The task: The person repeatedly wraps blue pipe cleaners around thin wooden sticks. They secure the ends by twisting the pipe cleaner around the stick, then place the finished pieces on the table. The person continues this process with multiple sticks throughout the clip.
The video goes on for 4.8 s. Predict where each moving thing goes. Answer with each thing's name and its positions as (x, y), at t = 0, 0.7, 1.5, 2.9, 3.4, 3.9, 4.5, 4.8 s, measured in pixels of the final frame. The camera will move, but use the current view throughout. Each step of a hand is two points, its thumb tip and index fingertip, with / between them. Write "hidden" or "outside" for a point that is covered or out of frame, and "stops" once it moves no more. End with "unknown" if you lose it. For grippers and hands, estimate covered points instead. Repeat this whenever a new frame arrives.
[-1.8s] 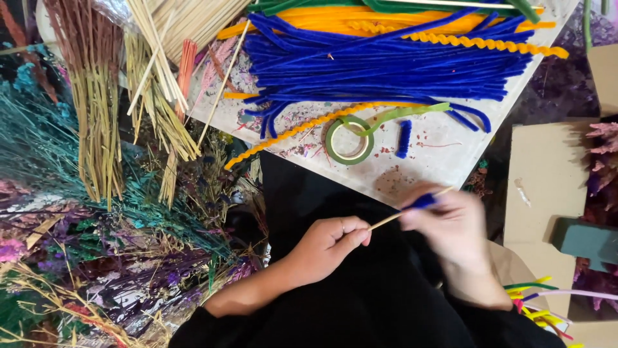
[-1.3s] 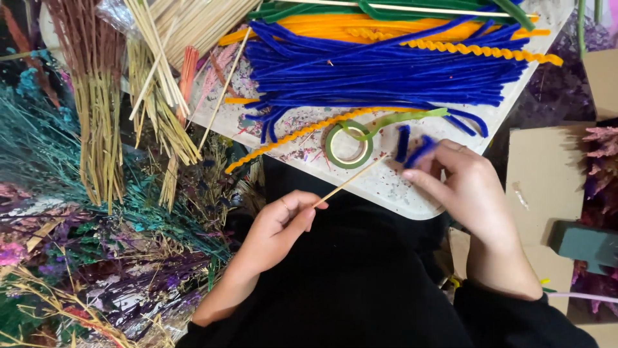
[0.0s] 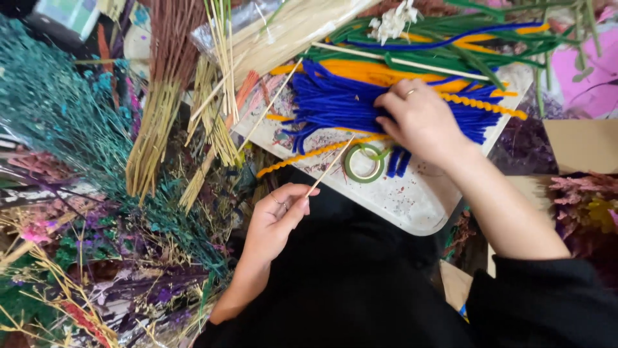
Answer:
thin wooden stick: (311, 190) (334, 164) (360, 148) (355, 209) (364, 196) (346, 188) (357, 207) (359, 213)
blue pipe cleaner: hidden (515, 156) (431, 183) (417, 220) (482, 220) (461, 214) (405, 209) (526, 242)
left hand: (306, 201)/(313, 189) (335, 165)/(347, 143) (365, 147)/(370, 133) (418, 226)/(407, 230) (395, 191)/(397, 188) (383, 180)/(389, 179) (397, 205)/(399, 212) (389, 215)/(392, 211)
right hand: (384, 121)/(385, 107) (449, 143)/(446, 135) (412, 180)/(410, 167) (408, 214)/(409, 224) (411, 213)/(413, 212) (396, 210)/(402, 217) (407, 214)/(404, 218) (421, 243)/(438, 257)

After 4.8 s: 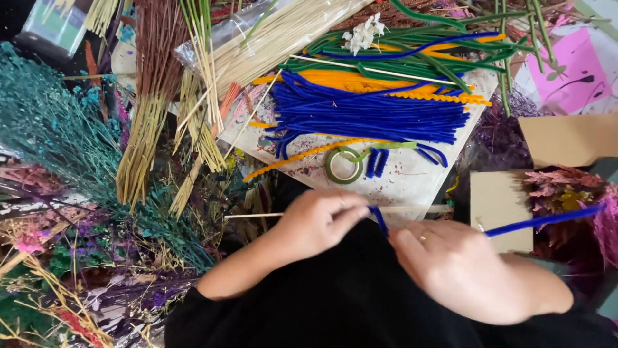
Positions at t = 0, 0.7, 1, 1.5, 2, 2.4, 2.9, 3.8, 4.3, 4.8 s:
thin wooden stick: (338, 212) (337, 211) (324, 186) (318, 191) (319, 198) (310, 191) (304, 200) (308, 201) (313, 210) (303, 199)
blue pipe cleaner: (488, 233) (375, 209) (370, 210) (370, 206) (372, 204) (368, 195) (357, 197) (364, 193) (369, 213) (365, 195)
left hand: (365, 213)/(369, 209) (362, 211)/(367, 214) (348, 183)/(352, 182) (344, 187)/(350, 185) (348, 194)/(356, 193) (341, 189)/(347, 188) (333, 193)/(339, 191) (342, 199)/(345, 202) (349, 210)/(353, 213) (338, 203)/(343, 204)
right hand: (395, 238)/(411, 250) (378, 197)/(371, 213) (374, 216)/(384, 222) (376, 216)/(385, 223) (378, 219)/(384, 222) (390, 207)/(396, 214) (376, 216)/(384, 221) (387, 199)/(391, 201) (392, 217)/(398, 229) (382, 195)/(386, 209)

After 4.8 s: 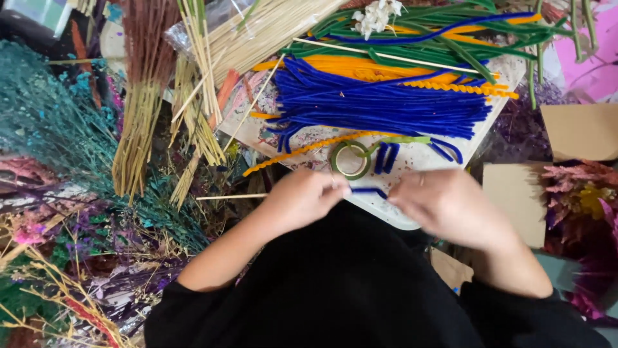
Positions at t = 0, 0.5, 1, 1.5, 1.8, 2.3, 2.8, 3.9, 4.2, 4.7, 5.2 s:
thin wooden stick: (307, 193) (315, 189) (311, 194) (317, 208) (331, 199) (315, 198) (311, 187) (333, 210) (318, 216) (328, 205) (361, 238)
blue pipe cleaner: (373, 191) (376, 185) (372, 189) (378, 201) (371, 188) (369, 190) (363, 182) (368, 201) (372, 219) (374, 180) (393, 214)
left hand: (343, 199)/(349, 199) (345, 187)/(353, 187) (342, 192)/(345, 194) (351, 207)/(354, 211) (347, 195)/(349, 202) (341, 191)/(346, 194) (338, 185)/(340, 187) (344, 207)/(347, 212) (348, 217)/(349, 221) (353, 191)/(357, 194) (376, 223)/(382, 232)
right hand: (390, 194)/(394, 207) (397, 200)/(403, 209) (392, 206)/(398, 213) (401, 191)/(410, 199) (384, 187)/(388, 192) (391, 207)/(393, 206) (387, 183)/(400, 192) (386, 196)/(384, 198) (393, 205)/(400, 211) (397, 176)/(403, 174) (409, 209)/(405, 200)

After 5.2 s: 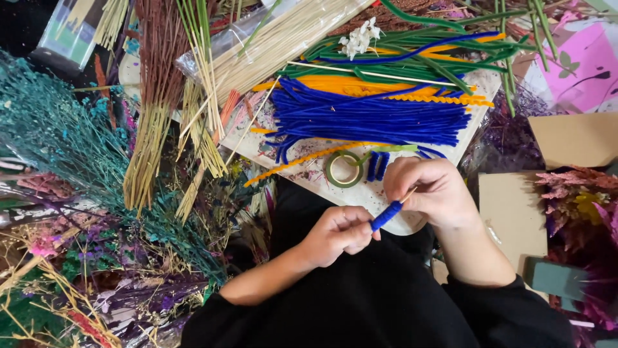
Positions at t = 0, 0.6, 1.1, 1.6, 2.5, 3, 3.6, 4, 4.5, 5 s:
thin wooden stick: (357, 240) (355, 252) (357, 238) (355, 234) (373, 211) (370, 214) (317, 204) (304, 195) (293, 172) (298, 152)
blue pipe cleaner: (386, 216) (392, 238) (388, 218) (382, 219) (410, 193) (404, 197) (414, 183) (382, 166) stops
blue pipe cleaner: hidden hidden hidden hidden hidden hidden hidden hidden (390, 132) (408, 138)
left hand: (372, 227)/(378, 236) (376, 243)/(375, 258) (371, 230)/(379, 232) (375, 223)/(380, 225) (381, 211)/(388, 211) (372, 213)/(381, 219) (316, 208)/(327, 214) (300, 200)/(314, 200) (292, 176)/(301, 163) (298, 146)/(299, 120)
right hand: (398, 207)/(395, 200) (406, 231)/(400, 231) (402, 211)/(402, 207) (388, 212)/(389, 212) (400, 214)/(402, 183) (387, 201)/(386, 199) (407, 202)/(417, 199) (422, 143)/(428, 141) (395, 135)/(398, 131) (447, 154)/(451, 149)

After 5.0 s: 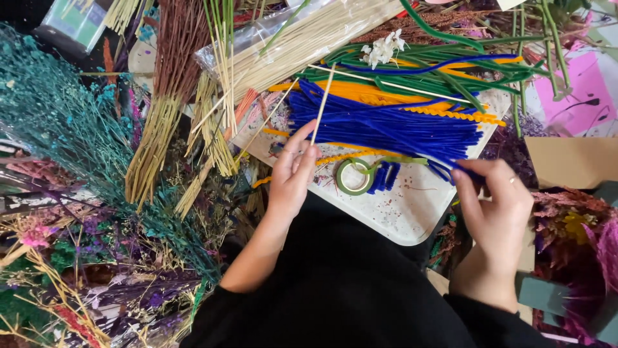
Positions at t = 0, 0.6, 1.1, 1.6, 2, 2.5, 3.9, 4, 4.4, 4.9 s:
thin wooden stick: (310, 155) (331, 153) (343, 163) (370, 189) (379, 203) (351, 219) (342, 198) (350, 209) (337, 194) (341, 200)
blue pipe cleaner: (420, 150) (437, 171) (403, 197) (400, 204) (409, 216) (515, 196) (482, 218) (458, 231) (476, 216) (392, 220)
left hand: (311, 149)/(313, 122) (331, 136)/(347, 126) (364, 158)/(363, 170) (383, 193)/(384, 189) (383, 204)/(386, 205) (394, 235)/(395, 240) (376, 202)/(381, 204) (378, 206)/(384, 212) (374, 194)/(378, 197) (371, 200)/(377, 202)
right hand: (458, 168)/(463, 164) (466, 206)/(473, 209) (420, 231)/(421, 206) (398, 205)/(393, 202) (396, 212)/(390, 211) (421, 228)/(424, 233) (399, 221)/(413, 234) (395, 218)/(402, 230) (400, 214)/(411, 224) (399, 226)/(413, 237)

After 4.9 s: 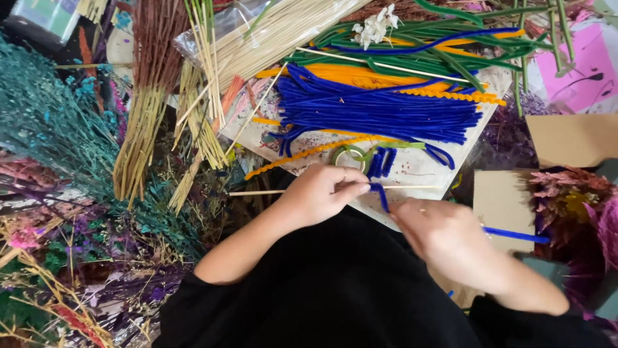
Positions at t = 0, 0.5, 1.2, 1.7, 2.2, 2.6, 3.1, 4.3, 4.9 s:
thin wooden stick: (335, 190) (323, 198) (349, 229) (333, 229) (341, 237) (333, 209) (329, 194) (326, 215) (328, 225)
blue pipe cleaner: (388, 210) (376, 214) (390, 229) (373, 226) (386, 237) (378, 203) (377, 184) (372, 213) (387, 229)
left hand: (366, 190)/(372, 191) (357, 199)/(361, 200) (376, 228)/(380, 232) (357, 230)/(361, 234) (366, 238)/(369, 242) (363, 211)/(367, 215) (356, 187)/(362, 188) (352, 214)/(358, 217) (358, 226)/(362, 228)
right hand: (395, 215)/(409, 226) (381, 224)/(393, 230) (393, 215)/(385, 223) (376, 204)/(369, 213) (386, 214)/(383, 223) (382, 209)/(388, 215) (386, 205)/(397, 213) (376, 205)/(372, 213) (396, 204)/(389, 214)

